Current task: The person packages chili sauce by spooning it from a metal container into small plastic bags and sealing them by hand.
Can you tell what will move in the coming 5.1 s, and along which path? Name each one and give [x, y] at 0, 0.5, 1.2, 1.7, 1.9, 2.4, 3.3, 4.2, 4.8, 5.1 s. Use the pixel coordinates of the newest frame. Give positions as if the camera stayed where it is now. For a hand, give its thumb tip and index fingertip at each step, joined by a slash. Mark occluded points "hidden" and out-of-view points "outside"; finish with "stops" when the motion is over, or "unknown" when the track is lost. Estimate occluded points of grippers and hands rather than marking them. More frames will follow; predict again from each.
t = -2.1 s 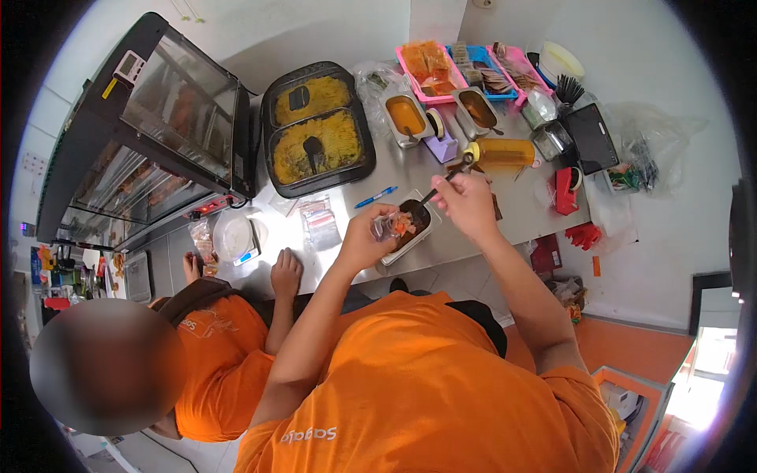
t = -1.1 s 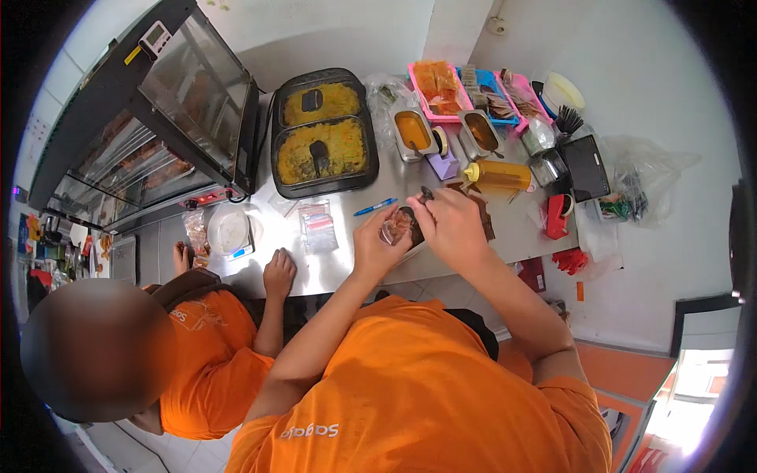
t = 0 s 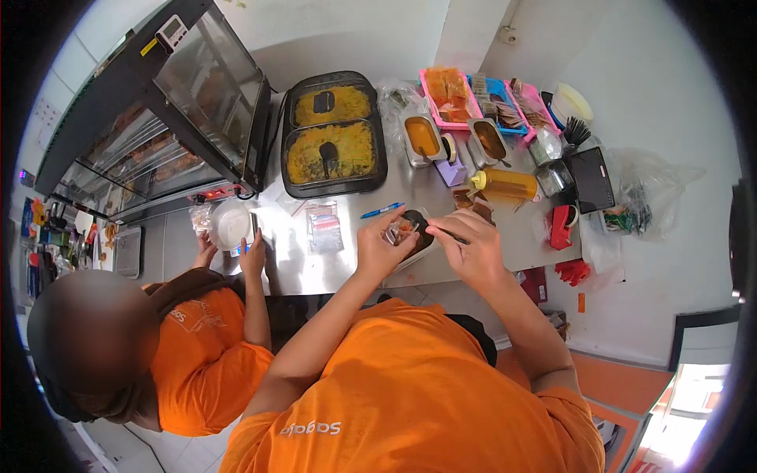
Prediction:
black plastic spoon: [442, 231] [424, 231] [419, 224] [419, 224] [419, 224] [419, 224] [420, 227] [451, 283] [433, 292] [444, 288]
small clear plastic bag: [396, 232] [378, 237] [280, 214] [272, 209] [272, 209] hidden hidden hidden hidden hidden
small clear plastic bag: hidden hidden hidden [397, 281] [399, 270] [394, 279] [355, 290] [398, 306] stops
left hand: [415, 236]/[403, 208] [394, 236]/[382, 211] [282, 224]/[273, 219] [385, 275]/[381, 256] [395, 277]/[391, 280] [398, 285]/[394, 296] [373, 294]/[363, 295] [399, 316]/[399, 298] [412, 302]/[404, 294] [408, 310]/[401, 294]
right hand: [434, 234]/[435, 222] [431, 244]/[435, 233] [427, 284]/[433, 281] [415, 274]/[411, 268] [410, 270]/[409, 268] [394, 295]/[396, 298] [436, 204]/[437, 207] [449, 286]/[448, 278] [432, 297]/[432, 291] [443, 290]/[441, 285]

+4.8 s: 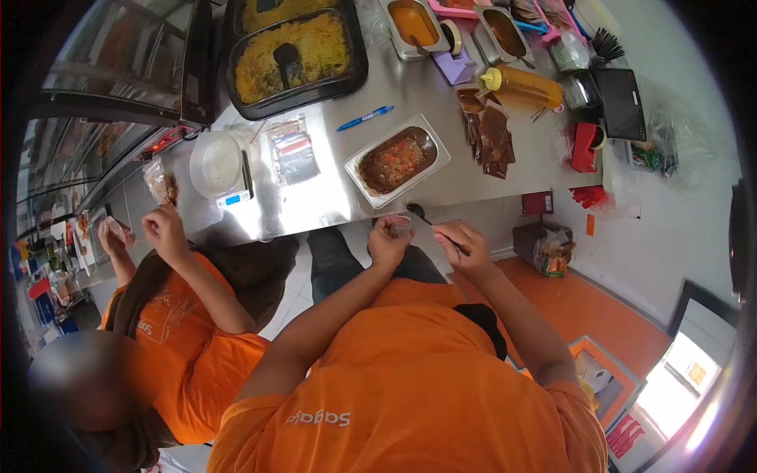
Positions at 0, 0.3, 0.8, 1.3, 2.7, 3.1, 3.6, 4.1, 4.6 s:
black plastic spoon: [438, 229] [454, 235] [383, 198] [416, 219] [395, 185] [408, 180] [431, 160] [450, 153] [454, 155]
small clear plastic bag: [397, 227] [393, 240] [351, 238] [340, 234] [364, 233] [370, 227] [358, 215] [358, 199] [385, 164]
left hand: [411, 231]/[400, 221] [407, 247]/[397, 227] [372, 241]/[356, 217] [360, 235]/[343, 211] [385, 241]/[375, 211] [388, 237]/[379, 202] [375, 222]/[364, 192] [364, 208]/[358, 174] [389, 172]/[383, 143]
right hand: [437, 237]/[436, 230] [453, 239]/[451, 232] [391, 218]/[383, 204] [421, 238]/[413, 225] [395, 187]/[395, 186] [399, 181]/[397, 189] [460, 148]/[443, 156] [480, 149]/[466, 154] [493, 155]/[468, 155]

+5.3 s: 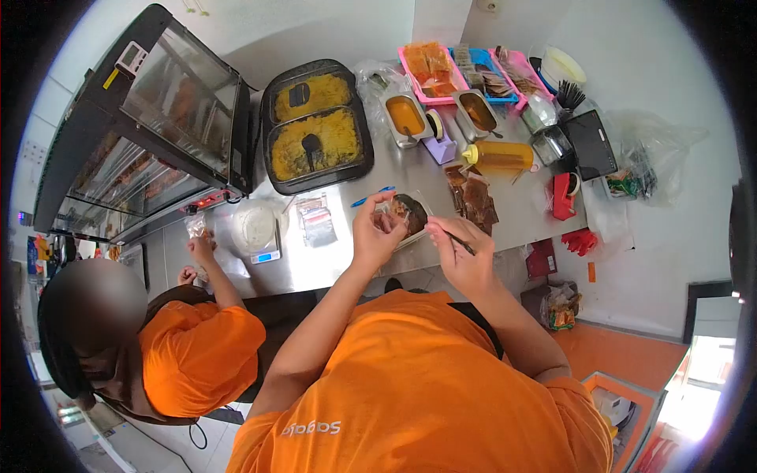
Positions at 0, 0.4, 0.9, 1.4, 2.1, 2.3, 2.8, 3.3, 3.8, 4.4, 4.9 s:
black plastic spoon: [440, 229] [450, 216] [424, 223] [427, 216] [426, 216] [426, 216] [426, 216] [426, 216] [413, 214] [394, 233] [428, 224]
small clear plastic bag: [388, 218] [387, 213] [358, 222] [259, 218] stops
small clear plastic bag: hidden hidden hidden hidden [387, 257] [385, 256] [378, 258] [380, 275] [347, 273] [376, 267] [356, 264]
left hand: [403, 222]/[393, 196] [399, 220]/[390, 194] [370, 222]/[346, 198] [266, 220]/[238, 209] [367, 258]/[348, 215] [382, 259]/[374, 259] [376, 261]/[371, 267] [372, 281]/[365, 278] [365, 275]/[353, 274] [389, 281]/[378, 275] [368, 269]/[359, 262]
right hand: [438, 226]/[433, 217] [457, 218]/[450, 210] [418, 223]/[419, 221] [430, 220]/[433, 212] [399, 245]/[393, 239] [393, 247]/[389, 242] [376, 267]/[382, 268] [383, 274]/[388, 276] [409, 212]/[415, 209] [386, 239]/[387, 238] [447, 216]/[437, 221]

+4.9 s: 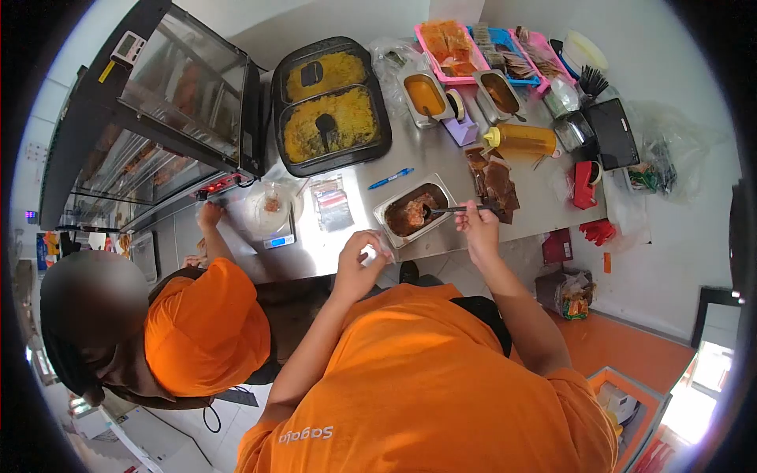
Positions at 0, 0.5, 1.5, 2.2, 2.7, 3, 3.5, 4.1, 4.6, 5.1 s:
black plastic spoon: [450, 209] [458, 207] [455, 201] [445, 208] [463, 210] [463, 210] [468, 198] [475, 221] [447, 222] [460, 200]
small clear plastic bag: [375, 252] [373, 239] [387, 254] [386, 252] [378, 246] [374, 246] [406, 213] [408, 206] [401, 194] [391, 199]
left hand: [388, 256]/[378, 250] [384, 250]/[375, 222] [395, 269]/[392, 242] [396, 268]/[392, 238] [391, 261]/[384, 233] [383, 256]/[379, 231] [420, 225]/[410, 203] [428, 213]/[416, 184] [422, 204]/[406, 172] [412, 203]/[393, 173]
right hand: [469, 201]/[458, 206] [475, 201]/[465, 206] [460, 197]/[457, 201] [455, 200]/[445, 208] [482, 205]/[472, 209] [481, 205]/[473, 209] [491, 196]/[476, 199] [471, 221]/[470, 211] [442, 228]/[447, 218] [470, 203]/[465, 198]

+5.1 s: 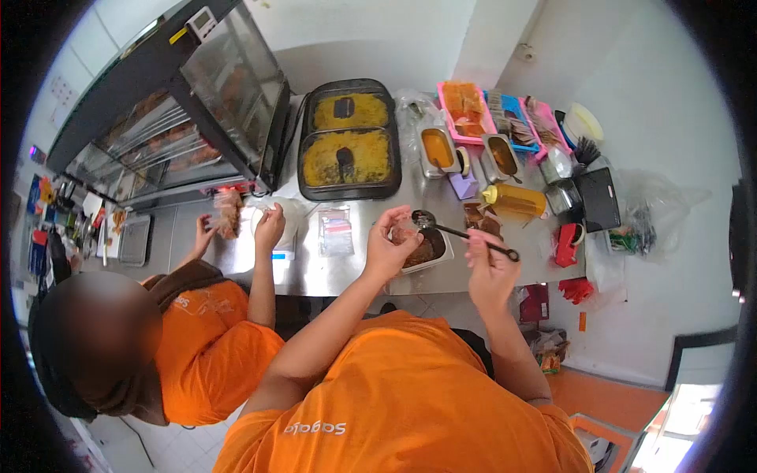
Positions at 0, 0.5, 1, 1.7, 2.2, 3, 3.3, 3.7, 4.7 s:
black plastic spoon: [465, 235] [443, 247] stops
small clear plastic bag: hidden hidden hidden [342, 220] [393, 255] [454, 414] [444, 431] [490, 438] [491, 383]
left hand: [419, 236]/[407, 209] [321, 254]/[300, 244] [346, 226]/[336, 217] [330, 210]/[330, 207] [356, 315]/[354, 292] [297, 325]/[307, 324] [441, 435]/[464, 408] [482, 420]/[495, 406] [502, 383]/[493, 387]
right hand: [473, 238]/[468, 235] [448, 244]/[449, 247] [463, 254]/[473, 240] [451, 235]/[458, 217] [397, 257]/[397, 253] [455, 417]/[456, 407] [445, 431]/[473, 405] [498, 448]/[523, 436] [496, 382]/[495, 383]

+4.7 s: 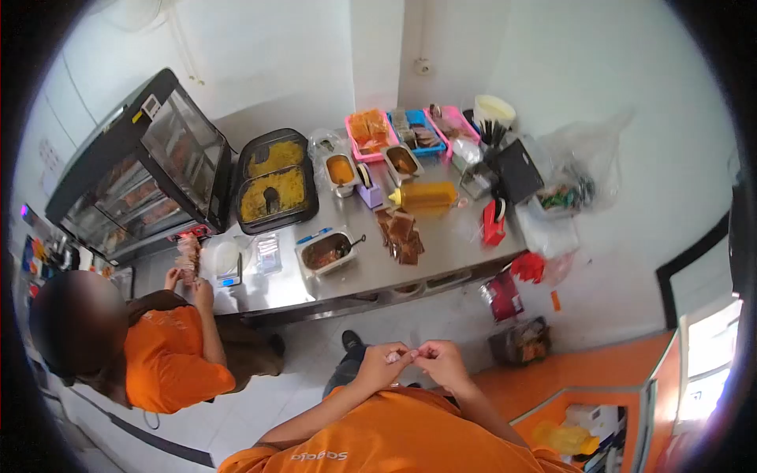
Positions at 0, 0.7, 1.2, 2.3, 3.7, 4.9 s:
black plastic spoon: [351, 245] [351, 245] [354, 246] [338, 253] [345, 238] [319, 225]
small clear plastic bag: [405, 356] [323, 292] [273, 288] [288, 269] [293, 254] [282, 250]
left hand: [412, 353]/[407, 359] [317, 294]/[315, 291] [285, 282]/[278, 284] [299, 270]/[286, 256] [302, 260]/[295, 240] [292, 248]/[280, 231]
right hand: [413, 356]/[414, 358] [335, 287]/[344, 290] [347, 244]/[358, 237] [329, 245]/[331, 247] [355, 221]/[351, 227] [304, 221]/[304, 216]

